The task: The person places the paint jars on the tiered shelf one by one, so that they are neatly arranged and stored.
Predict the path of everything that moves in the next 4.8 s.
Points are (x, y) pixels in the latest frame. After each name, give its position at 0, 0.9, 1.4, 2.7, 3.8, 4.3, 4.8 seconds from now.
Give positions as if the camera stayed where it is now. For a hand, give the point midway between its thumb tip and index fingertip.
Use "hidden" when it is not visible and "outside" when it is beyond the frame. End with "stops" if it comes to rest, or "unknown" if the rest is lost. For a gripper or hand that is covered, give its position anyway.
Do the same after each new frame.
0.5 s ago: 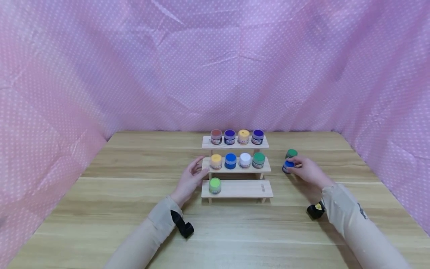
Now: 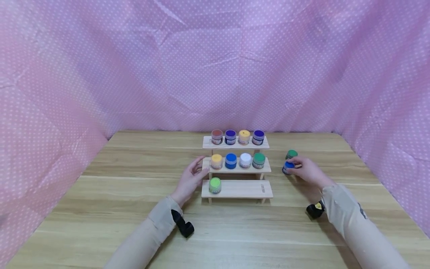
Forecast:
blue paint jar: (288, 167) (287, 166) (285, 164) (280, 161) (254, 166) (244, 170) (235, 174)
right hand: (286, 167) (285, 164) (284, 161) (281, 159) (255, 165) (243, 169) (232, 173)

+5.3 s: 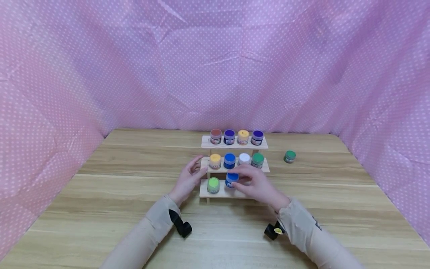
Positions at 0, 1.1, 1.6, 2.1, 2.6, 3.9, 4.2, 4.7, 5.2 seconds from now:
right hand: (227, 180) (223, 188) (224, 188) (225, 189) (228, 188) (259, 184) (266, 182) (275, 179) (286, 169)

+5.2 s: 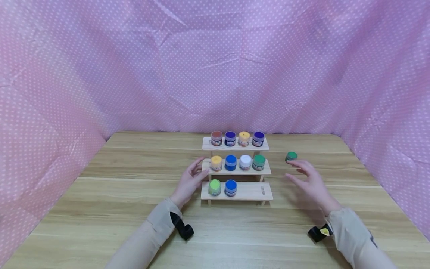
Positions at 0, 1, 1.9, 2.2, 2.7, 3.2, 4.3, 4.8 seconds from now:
dark green paint jar: (291, 158) (291, 158) (292, 158) (292, 157) (292, 158) (291, 160) (283, 159) (283, 161)
right hand: (287, 170) (294, 158) (290, 156) (290, 157) (290, 157) (289, 159) (285, 157) (286, 160)

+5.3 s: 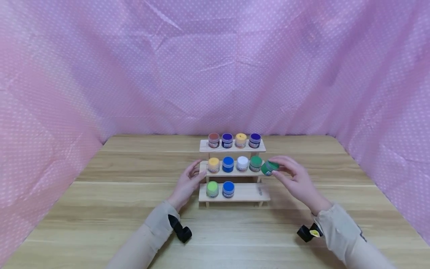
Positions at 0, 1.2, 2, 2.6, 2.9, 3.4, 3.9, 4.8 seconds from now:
dark green paint jar: (270, 167) (245, 186) (244, 189) stops
right hand: (271, 167) (243, 187) (240, 189) stops

